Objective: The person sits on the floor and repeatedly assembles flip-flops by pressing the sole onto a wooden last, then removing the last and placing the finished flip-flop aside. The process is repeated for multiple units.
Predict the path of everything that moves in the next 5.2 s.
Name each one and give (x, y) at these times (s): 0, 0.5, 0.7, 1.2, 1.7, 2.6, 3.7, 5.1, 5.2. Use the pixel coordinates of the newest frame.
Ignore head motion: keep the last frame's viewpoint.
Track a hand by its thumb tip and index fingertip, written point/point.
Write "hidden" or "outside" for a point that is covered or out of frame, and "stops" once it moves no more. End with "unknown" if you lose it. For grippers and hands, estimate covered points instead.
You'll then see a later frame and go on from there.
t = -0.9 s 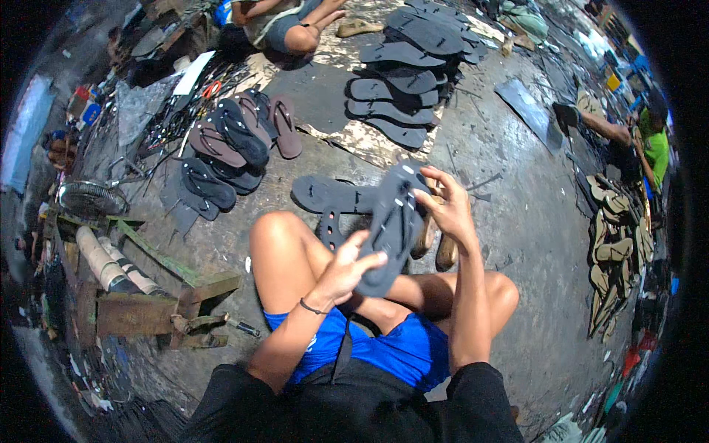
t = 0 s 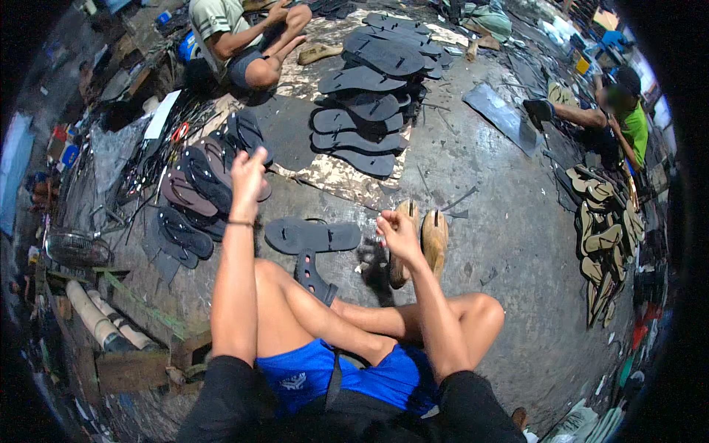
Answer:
black flip-flop: (249, 135) (284, 107) stops
brown flip-flop with dark sole: (366, 162) (358, 161) (348, 183) (317, 337) (313, 354) (341, 368) (282, 333) (295, 322) (299, 320)
wooden shoe last: (434, 240) (434, 240) (434, 240) (434, 240) (434, 240) (442, 241) (313, 329) (307, 313) (311, 311)
left hand: (269, 146)/(253, 149) (335, 191)/(330, 169) (350, 227)/(365, 186) (332, 370)/(344, 338) (327, 374)/(338, 353) (346, 363)/(360, 343) (279, 319)/(330, 303) (272, 320)/(306, 291) (283, 317)/(308, 292)
right hand: (384, 217)/(389, 213) (380, 178)/(396, 172) (380, 212)/(395, 200) (371, 380)/(368, 356) (362, 377)/(350, 348) (434, 258)/(456, 247) (324, 371)/(343, 339) (332, 374)/(351, 327) (334, 373)/(354, 325)

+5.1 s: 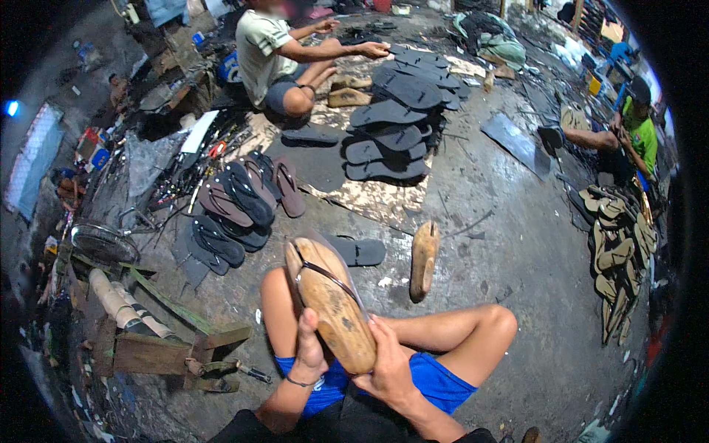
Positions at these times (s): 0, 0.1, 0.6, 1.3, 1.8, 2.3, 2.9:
brown flip-flop with dark sole: (330, 293) (333, 294) (355, 331) (353, 342) (349, 347) (337, 298) (406, 358)
wooden shoe last: (332, 307) (336, 307) (334, 353) (330, 361) (327, 368) (350, 309) (428, 382)
left hand: (302, 310)/(331, 292) (311, 310)/(332, 295) (316, 362)/(337, 344) (331, 366)/(339, 342) (335, 370)/(333, 339) (361, 350)/(320, 294) (375, 359)/(372, 367)
right hand: (350, 372)/(371, 323) (352, 371)/(373, 323) (374, 379)/(361, 368) (373, 381)/(353, 374) (371, 394)/(347, 396) (350, 387)/(381, 332) (462, 383)/(419, 348)

